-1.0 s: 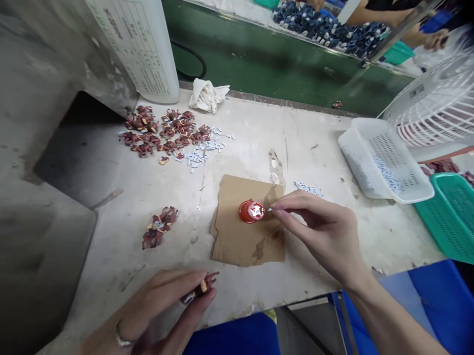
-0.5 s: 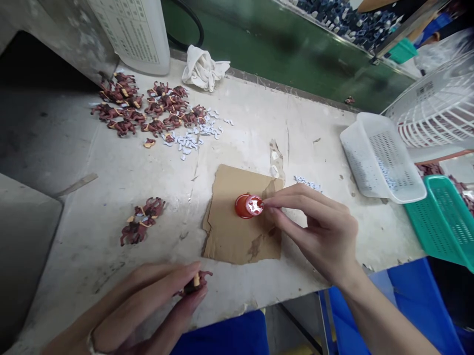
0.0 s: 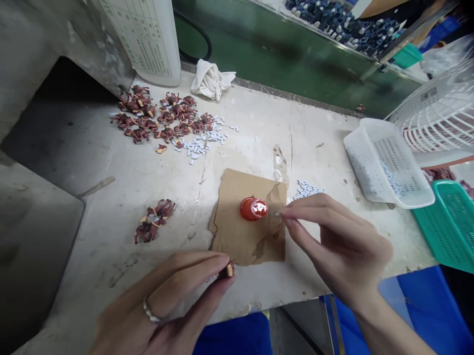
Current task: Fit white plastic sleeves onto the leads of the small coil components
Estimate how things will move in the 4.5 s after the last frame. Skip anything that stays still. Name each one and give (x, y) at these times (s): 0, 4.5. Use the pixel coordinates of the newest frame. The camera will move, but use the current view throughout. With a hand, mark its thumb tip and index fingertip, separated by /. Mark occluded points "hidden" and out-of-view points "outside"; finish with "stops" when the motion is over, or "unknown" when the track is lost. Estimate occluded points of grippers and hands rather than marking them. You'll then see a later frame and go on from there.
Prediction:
right hand: (289, 225)/(280, 222) (305, 230)/(298, 231)

